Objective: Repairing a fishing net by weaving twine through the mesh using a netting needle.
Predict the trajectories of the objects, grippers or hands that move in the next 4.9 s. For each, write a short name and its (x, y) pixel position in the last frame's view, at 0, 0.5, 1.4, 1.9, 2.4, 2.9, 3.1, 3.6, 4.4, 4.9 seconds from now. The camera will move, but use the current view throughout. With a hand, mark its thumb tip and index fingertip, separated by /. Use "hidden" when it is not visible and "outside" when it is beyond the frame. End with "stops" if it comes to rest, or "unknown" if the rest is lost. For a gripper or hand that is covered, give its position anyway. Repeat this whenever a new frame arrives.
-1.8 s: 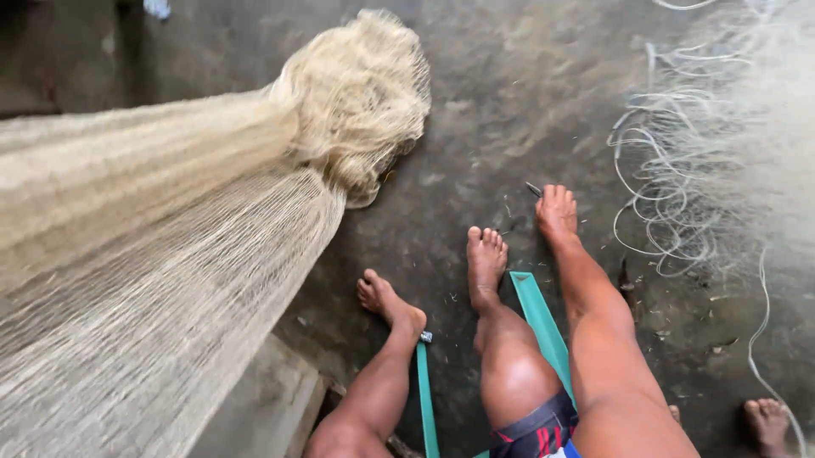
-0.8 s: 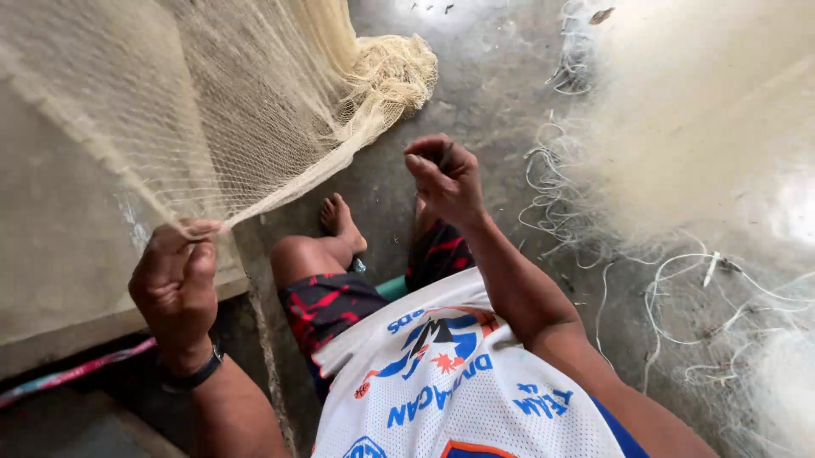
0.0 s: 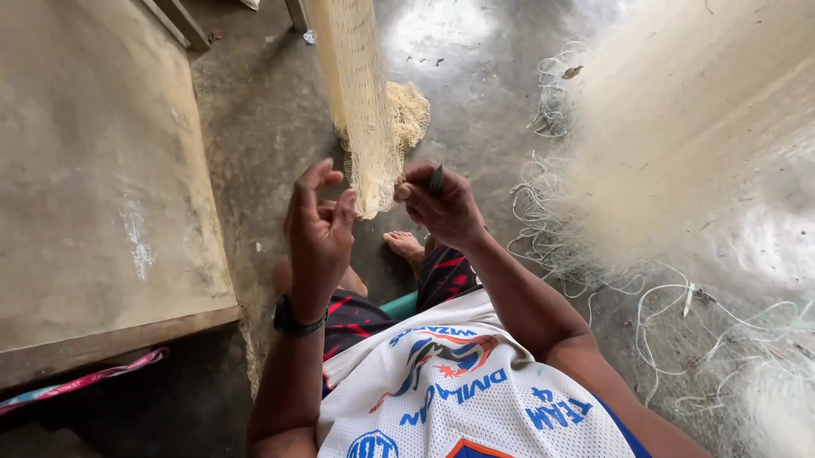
beige fishing net: (363, 114) (384, 92) (350, 99) (380, 96) (346, 105) (325, 110) (345, 116) (372, 147) (342, 96) (337, 87)
netting needle: (437, 181) (444, 185) (403, 153) (455, 155) (408, 127) (412, 124) (455, 196) (596, 430) stops
left hand: (347, 193)/(326, 164) (351, 167)/(342, 164) (323, 225)/(299, 206) (328, 225)/(324, 222) (310, 252)/(286, 239) (331, 241)/(320, 220) (321, 243)/(312, 225) (285, 227)/(278, 238) (308, 169)/(290, 155) (329, 151)/(309, 135)
right hand: (401, 188)/(400, 184) (411, 192)/(412, 187) (395, 166)/(396, 171) (449, 168)/(447, 168) (400, 137)/(407, 144) (416, 148)/(415, 120) (512, 278)/(477, 278) (734, 374)/(693, 357) (501, 297)/(511, 303) (491, 287)/(499, 293)

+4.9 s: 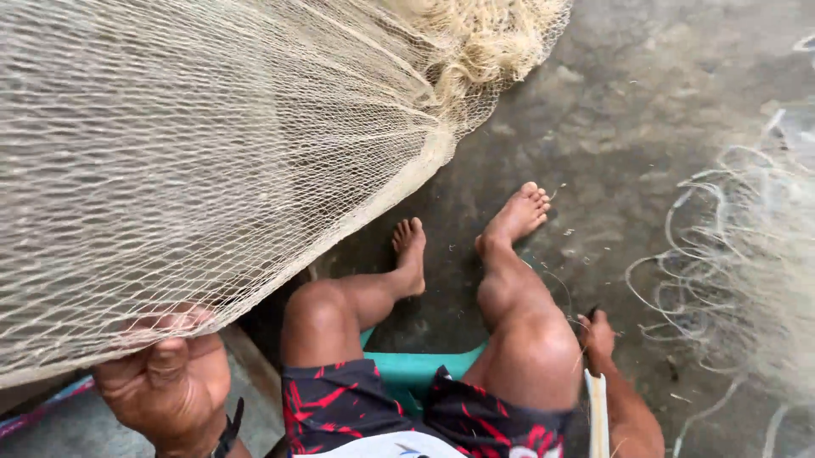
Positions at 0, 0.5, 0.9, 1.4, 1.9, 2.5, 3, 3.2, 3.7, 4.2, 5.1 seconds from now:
beige fishing net: (255, 146) (175, 363) outside outside outside outside outside outside outside outside outside
small dark-handled knife: (590, 318) (599, 316) outside outside outside outside outside outside outside outside outside
left hand: (174, 342)/(139, 319) outside outside outside outside outside outside outside outside outside outside
right hand: (581, 315)/(592, 322) (602, 303)/(615, 300) outside outside outside outside outside outside outside outside outside

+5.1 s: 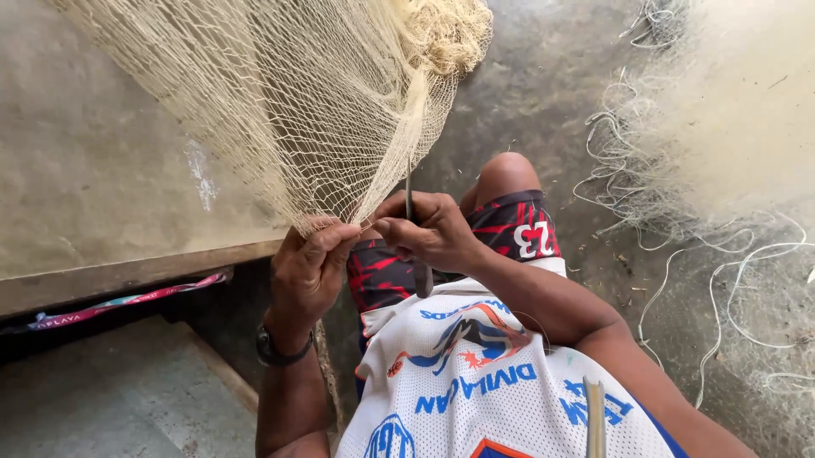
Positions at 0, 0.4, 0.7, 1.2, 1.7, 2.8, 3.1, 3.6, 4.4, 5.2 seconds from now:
beige fishing net: (337, 95) (345, 100) (351, 99) (354, 99) (356, 100) (325, 93) (301, 82) (328, 88) (380, 63) (359, 66)
small dark-handled knife: (414, 232) (421, 231) (412, 225) (400, 226) (403, 234) (441, 216) (385, 211) (427, 197) (468, 231) (477, 254)
left hand: (356, 237)/(355, 228) (383, 241)/(382, 230) (390, 240)/(389, 231) (397, 240)/(396, 234) (404, 246)/(407, 238) (350, 252)/(353, 244) (336, 251)/(341, 246) (310, 238)/(279, 230) (391, 189)/(402, 159) (369, 196)/(375, 201)
right hand: (380, 227)/(375, 229) (385, 235)/(380, 233) (391, 253)/(408, 237) (405, 223)/(408, 255) (407, 236)/(414, 269) (408, 199)/(401, 184) (347, 200)/(337, 183) (388, 168)/(384, 165) (439, 186)/(432, 183) (434, 239)/(439, 229)

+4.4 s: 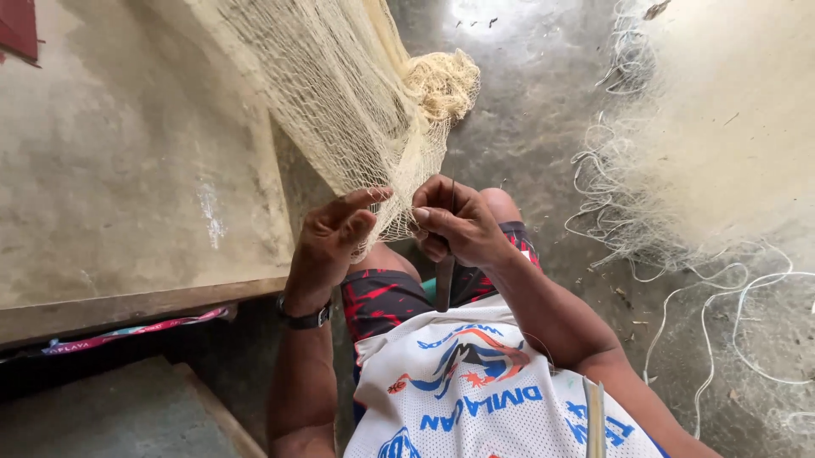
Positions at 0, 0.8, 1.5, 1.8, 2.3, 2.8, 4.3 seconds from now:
beige fishing net: (363, 108) (345, 111) (366, 108) (371, 113) (391, 96) (375, 93) (362, 81)
small dark-handled knife: (447, 252) (458, 275) (426, 255) (431, 254) (448, 256) (454, 232) (394, 235)
left hand: (373, 213)/(384, 188) (355, 220)/(360, 225) (369, 224)/(373, 218) (372, 229)/(368, 220) (398, 228)/(401, 221) (391, 233)/(397, 223) (393, 247)/(394, 236)
right hand: (419, 212)/(413, 209) (417, 261)/(422, 252) (391, 236)/(382, 224) (395, 247)/(387, 241) (401, 265)/(397, 259) (411, 229)/(405, 224) (403, 231)/(405, 277)

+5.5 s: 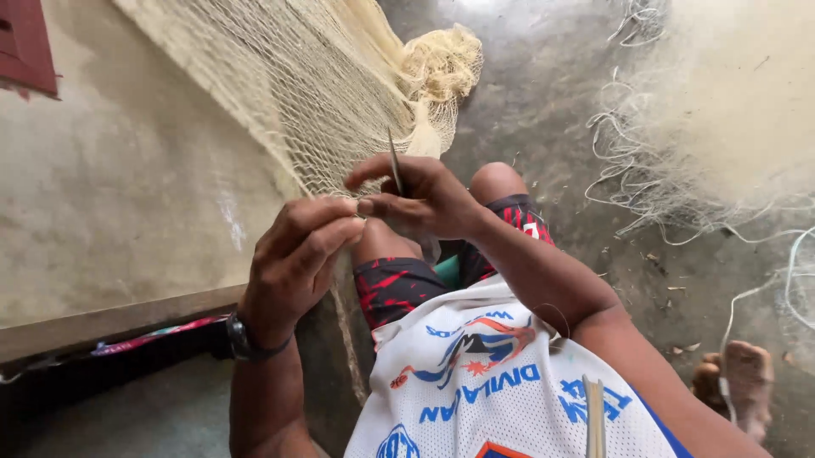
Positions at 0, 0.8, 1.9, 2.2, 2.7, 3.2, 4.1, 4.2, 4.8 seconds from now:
beige fishing net: (337, 95) (344, 113) (286, 136) (287, 143) (302, 144) (294, 142) (296, 153) (292, 155) (321, 133)
small dark-handled knife: (404, 191) (420, 250) (383, 188) (389, 174) (397, 161) (378, 218) (386, 211) (391, 208) (395, 238)
left hand: (357, 229)/(364, 221) (355, 183)/(366, 161) (247, 241)/(236, 234) (248, 231)/(248, 226) (296, 227)/(278, 215) (309, 222)/(289, 211) (317, 229)/(292, 213) (317, 228)/(295, 213) (339, 232)/(325, 225)
right hand: (367, 206)/(357, 185) (392, 210)/(389, 203) (340, 167)/(340, 164) (352, 156)/(353, 154) (363, 138)/(365, 139) (339, 217)/(336, 207) (342, 209)/(345, 210) (349, 203)/(353, 206) (382, 201)/(378, 200)

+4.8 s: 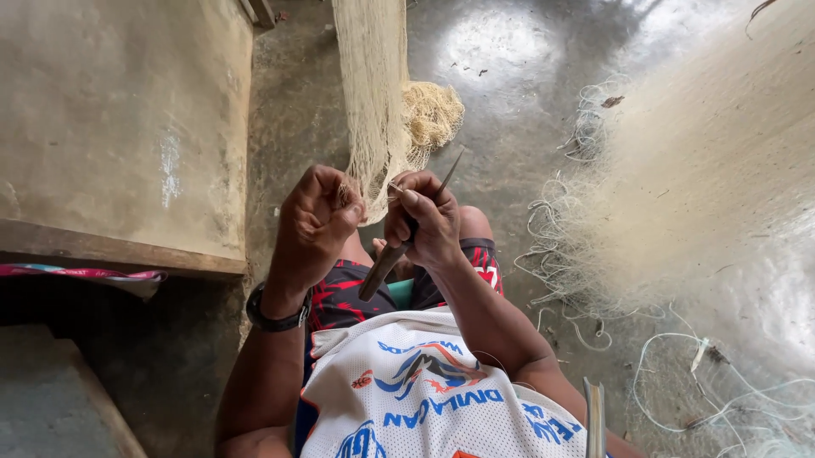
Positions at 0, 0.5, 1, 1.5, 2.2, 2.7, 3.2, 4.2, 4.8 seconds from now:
beige fishing net: (382, 108) (394, 92) (395, 92) (390, 100) (389, 99) (394, 104) (391, 100) (341, 87) (337, 89)
small dark-handled knife: (405, 232) (415, 239) (434, 223) (417, 257) (405, 215) (410, 215) (412, 225) (426, 238) (412, 206)
left hand: (362, 205)/(351, 194) (396, 201)/(390, 190) (400, 203)/(396, 200) (392, 212)/(389, 204) (394, 218)/(391, 212) (396, 221)/(385, 221) (401, 219)/(385, 225) (304, 207)/(302, 210) (287, 205)/(273, 192)
right hand: (407, 193)/(401, 191) (405, 207)/(401, 203) (401, 202)/(401, 190) (404, 203)/(402, 212) (410, 216)/(414, 227) (414, 211)/(415, 250) (412, 213)/(409, 256) (412, 181)/(409, 171) (385, 175)/(380, 172)

